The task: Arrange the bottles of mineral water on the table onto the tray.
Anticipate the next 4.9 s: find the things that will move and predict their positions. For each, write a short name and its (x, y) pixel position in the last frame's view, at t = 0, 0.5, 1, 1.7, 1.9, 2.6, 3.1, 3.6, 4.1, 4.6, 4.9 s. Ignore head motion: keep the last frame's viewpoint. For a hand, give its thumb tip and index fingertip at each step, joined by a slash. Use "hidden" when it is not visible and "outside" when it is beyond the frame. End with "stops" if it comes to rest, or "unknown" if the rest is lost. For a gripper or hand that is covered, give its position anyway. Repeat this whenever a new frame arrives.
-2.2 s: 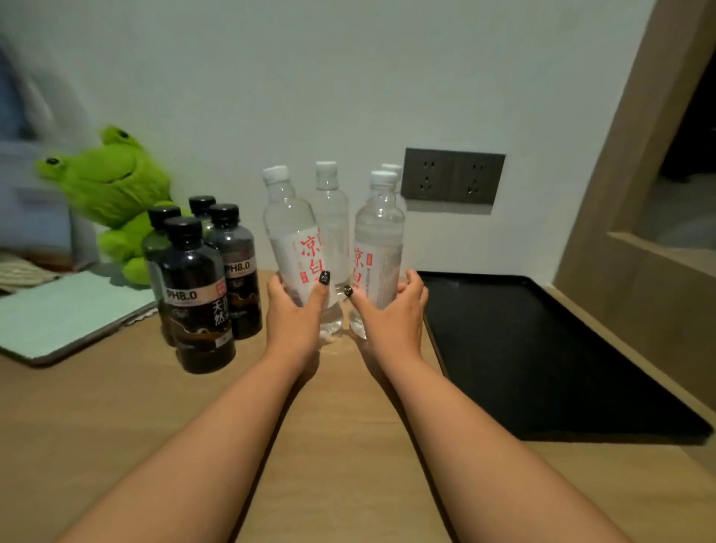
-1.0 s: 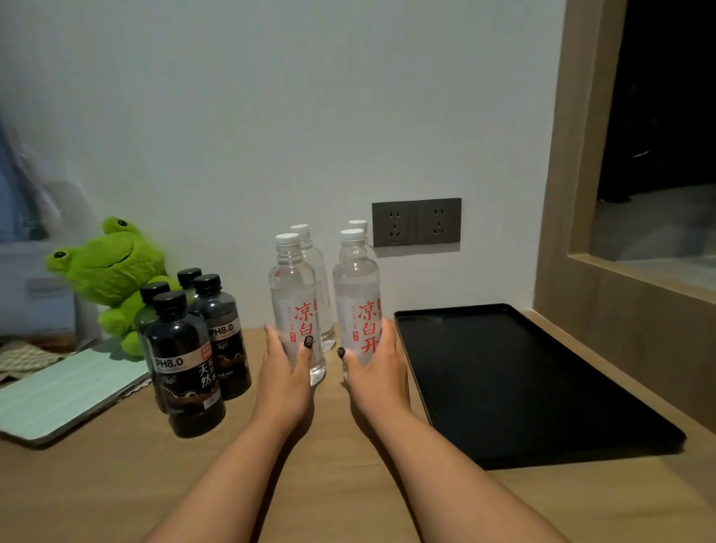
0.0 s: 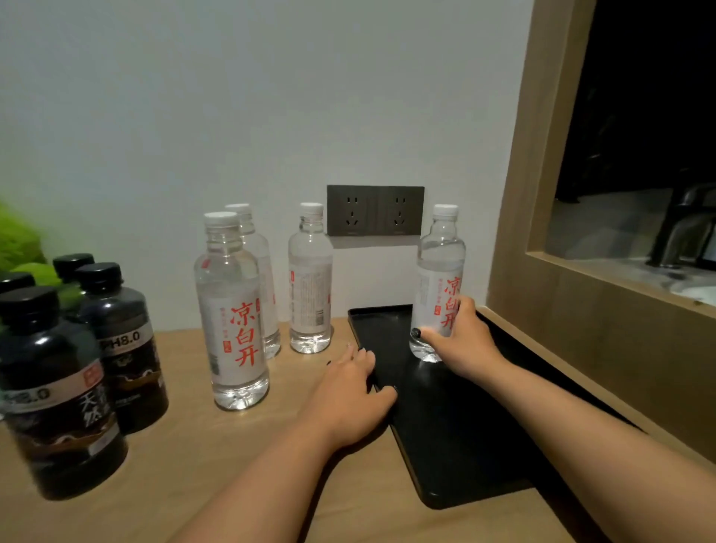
clear water bottle with white cap: (437, 286) (408, 264) (403, 263) stops
clear water bottle with white cap: (232, 313) (232, 313) (232, 313) (232, 305) (244, 306) (359, 303) (447, 291) (453, 268) (444, 261) stops
left hand: (393, 380)/(379, 353) (389, 376)/(374, 335) (384, 362)/(370, 320) (248, 338)/(202, 317) (256, 336)/(229, 320) (361, 329)/(350, 315) (389, 365)/(375, 320) (381, 370)/(370, 317) (379, 370)/(368, 316) (381, 372)/(366, 321) (370, 349)/(352, 305)
right hand: (417, 331)/(445, 299) (388, 303)/(416, 283) (382, 305)/(415, 281) (358, 338)/(390, 284) (344, 367)/(363, 312) (349, 359)/(368, 309) (430, 334)/(449, 297) (444, 306)/(458, 280) (435, 300)/(451, 279) (433, 302)/(452, 274) (441, 292)/(463, 269)

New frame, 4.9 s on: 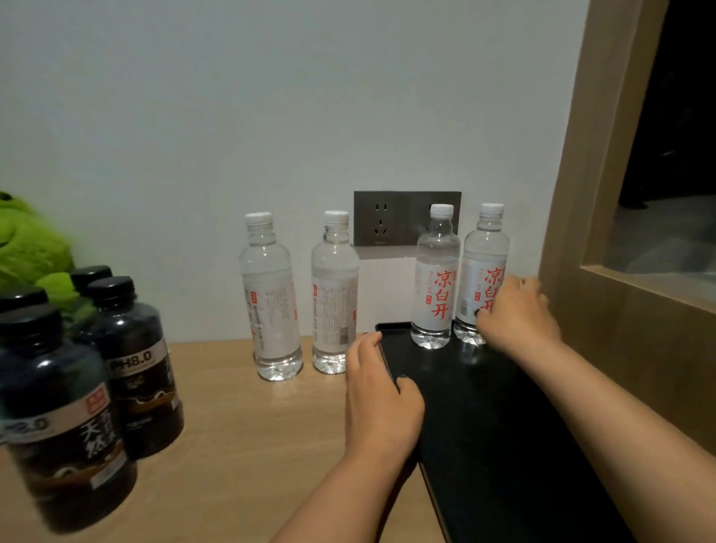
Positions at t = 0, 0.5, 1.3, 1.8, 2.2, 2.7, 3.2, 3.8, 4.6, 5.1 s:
clear water bottle with white cap: (270, 299) (270, 299) (284, 305) (323, 349) (378, 351) (462, 319) (456, 296) stops
clear water bottle with white cap: (335, 293) (335, 293) (335, 293) (335, 293) (335, 293) (335, 293) (335, 293) (339, 291) (378, 344) (387, 345)
left hand: (399, 375)/(380, 325) (318, 384)/(266, 358) (300, 339)/(282, 323) (346, 390)/(320, 364) (318, 348)/(360, 376) (420, 389)/(401, 342) (415, 397)/(399, 348) (363, 344)/(308, 315) (368, 431)/(374, 378) (382, 434)/(371, 375)
right hand: (480, 312)/(505, 286) (384, 416)/(405, 378) (377, 422)/(396, 381) (335, 437)/(369, 348) (347, 418)/(378, 349) (434, 377)/(466, 322) (434, 351)/(462, 324) (435, 347)/(464, 328) (434, 338)/(472, 266) (366, 394)/(384, 337)

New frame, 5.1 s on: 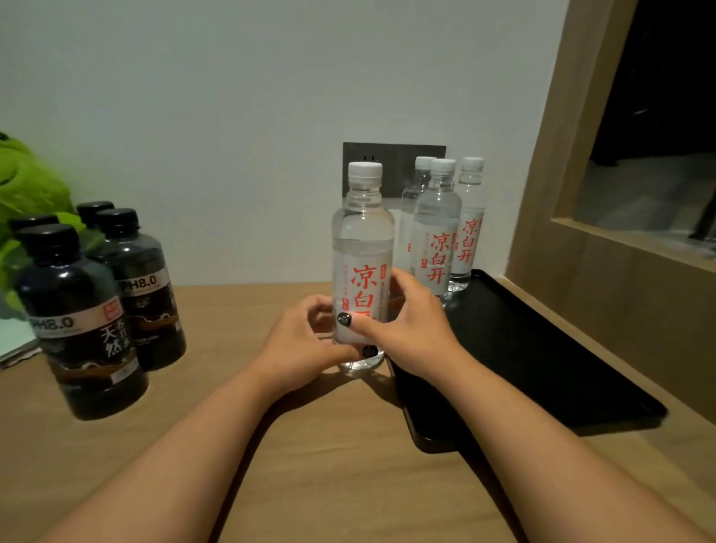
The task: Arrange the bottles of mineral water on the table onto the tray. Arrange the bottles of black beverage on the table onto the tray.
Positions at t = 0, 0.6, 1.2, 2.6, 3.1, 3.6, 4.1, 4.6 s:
clear water bottle with white cap: (362, 266) (523, 255) (496, 238) (481, 237) stops
black PH8.0 beverage bottle: (78, 325) (78, 325) (78, 325) (78, 325) (78, 325) (78, 325) (78, 325) (52, 337)
black PH8.0 beverage bottle: (22, 269) (22, 269) (22, 269) (22, 269) (22, 269) (22, 269) (22, 269) (40, 303)
left hand: (359, 352)/(351, 303) (411, 346)/(394, 297) (380, 326)/(401, 309) (386, 326)/(364, 281) (325, 342)/(293, 273) (124, 384)/(110, 312) (11, 277)/(83, 285) (19, 277)/(108, 288)
right hand: (345, 315)/(363, 269) (496, 297)/(513, 264) (468, 310)/(488, 281) (461, 317)/(497, 278) (435, 358)/(451, 325) (245, 385)/(270, 334) (142, 320)/(182, 289) (67, 342)/(174, 271)

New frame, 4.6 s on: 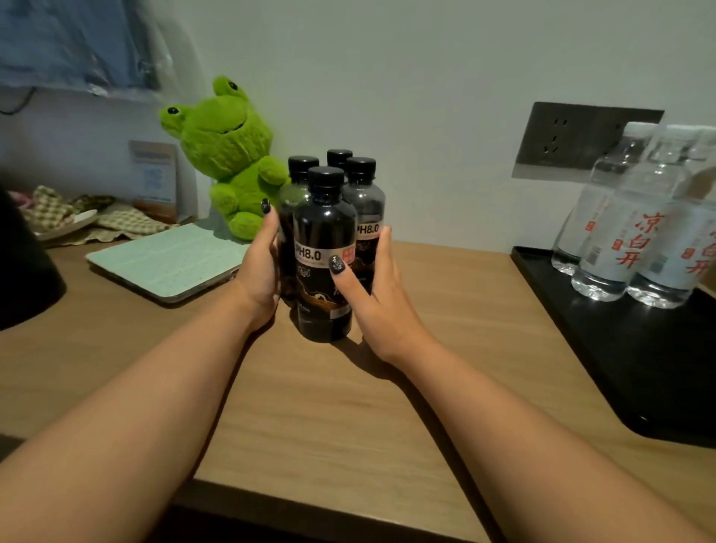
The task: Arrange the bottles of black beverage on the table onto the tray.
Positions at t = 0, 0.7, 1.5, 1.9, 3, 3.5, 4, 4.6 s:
black PH8.0 beverage bottle: (324, 255) (344, 292) (412, 345) (518, 350) (685, 254) (668, 251) (667, 254) (673, 258)
black PH8.0 beverage bottle: (291, 227) (327, 221) (349, 276) stops
left hand: (275, 205)/(326, 224) (335, 268)/(353, 264) (357, 301)/(311, 259) (449, 307)/(396, 244) (635, 303)/(609, 239) (634, 309)/(597, 237) (620, 303)/(573, 225) (558, 303)/(542, 233)
right hand: (329, 261)/(382, 216) (348, 334)/(365, 278) (366, 420)/(404, 315) (467, 400)/(502, 309) (642, 293)/(653, 271) (632, 298)/(658, 264) (625, 306)/(663, 272) (696, 305)/outside

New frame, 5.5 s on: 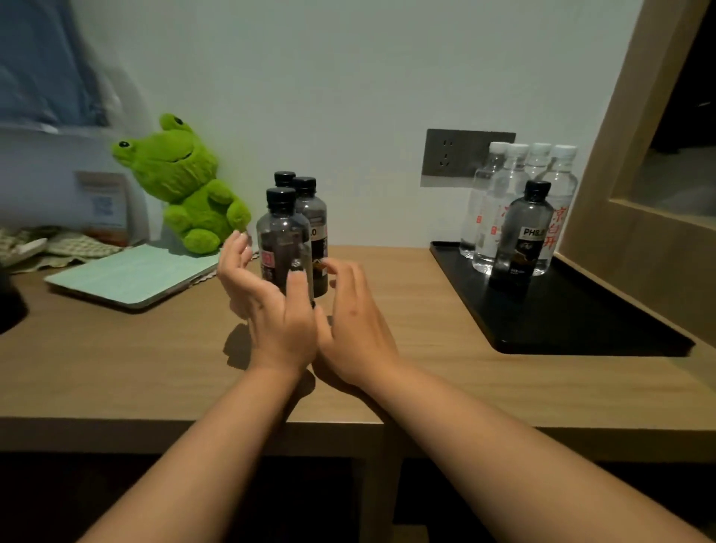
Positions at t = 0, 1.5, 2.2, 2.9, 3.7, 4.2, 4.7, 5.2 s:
black PH8.0 beverage bottle: (285, 252) (402, 264) (409, 258) (565, 244) (570, 239) (563, 237) (576, 230) (576, 230)
black PH8.0 beverage bottle: (312, 235) (329, 245) (358, 254) (452, 252) (505, 239) (439, 232) (434, 233) (446, 230)
left hand: (294, 270)/(251, 237) (344, 280)/(312, 250) (379, 297)/(346, 248) (473, 296)/(439, 244) (505, 284)/(484, 231) (469, 258)/(431, 233) (465, 257)/(426, 233) (475, 259)/(440, 232)
right hand: (314, 302)/(322, 255) (380, 301)/(418, 241) (399, 289)/(424, 240) (540, 266)/(585, 226) (559, 276)/(581, 240) (553, 275)/(574, 247) (527, 237)/(563, 212) (516, 264)/(535, 259)

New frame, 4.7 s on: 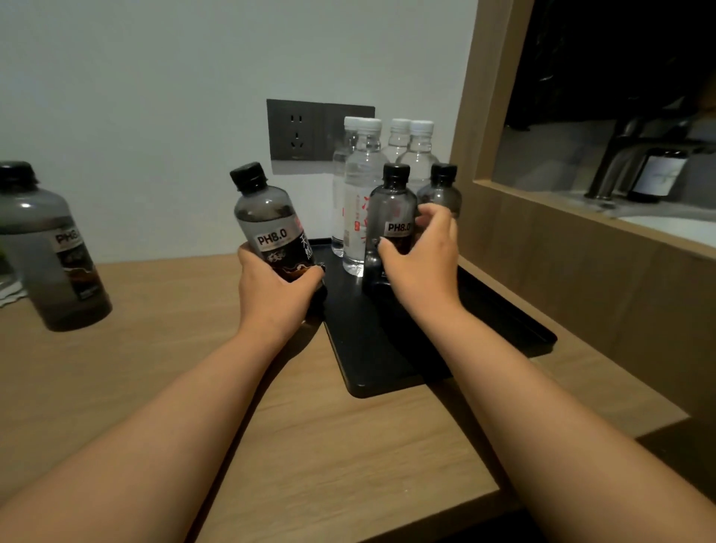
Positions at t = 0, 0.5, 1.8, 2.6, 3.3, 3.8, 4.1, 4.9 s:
black PH8.0 beverage bottle: (390, 230) (386, 229) (386, 214) stops
black PH8.0 beverage bottle: (276, 237) (285, 235) (379, 247) (386, 249) (402, 245) (406, 243) (406, 243) (394, 229)
left hand: (318, 265)/(268, 238) (328, 268)/(283, 237) (392, 306)/(362, 248) (387, 305)/(365, 239) (381, 300)/(376, 260) (384, 297)/(375, 251) (383, 297)/(374, 251) (115, 299)/(61, 242)
right hand: (385, 234)/(420, 201) (382, 265)/(403, 255) (446, 243)/(462, 220) (452, 228)/(416, 254) (428, 249)/(408, 263) (430, 261)/(422, 284) (432, 257)/(421, 279) (304, 267)/(296, 195)

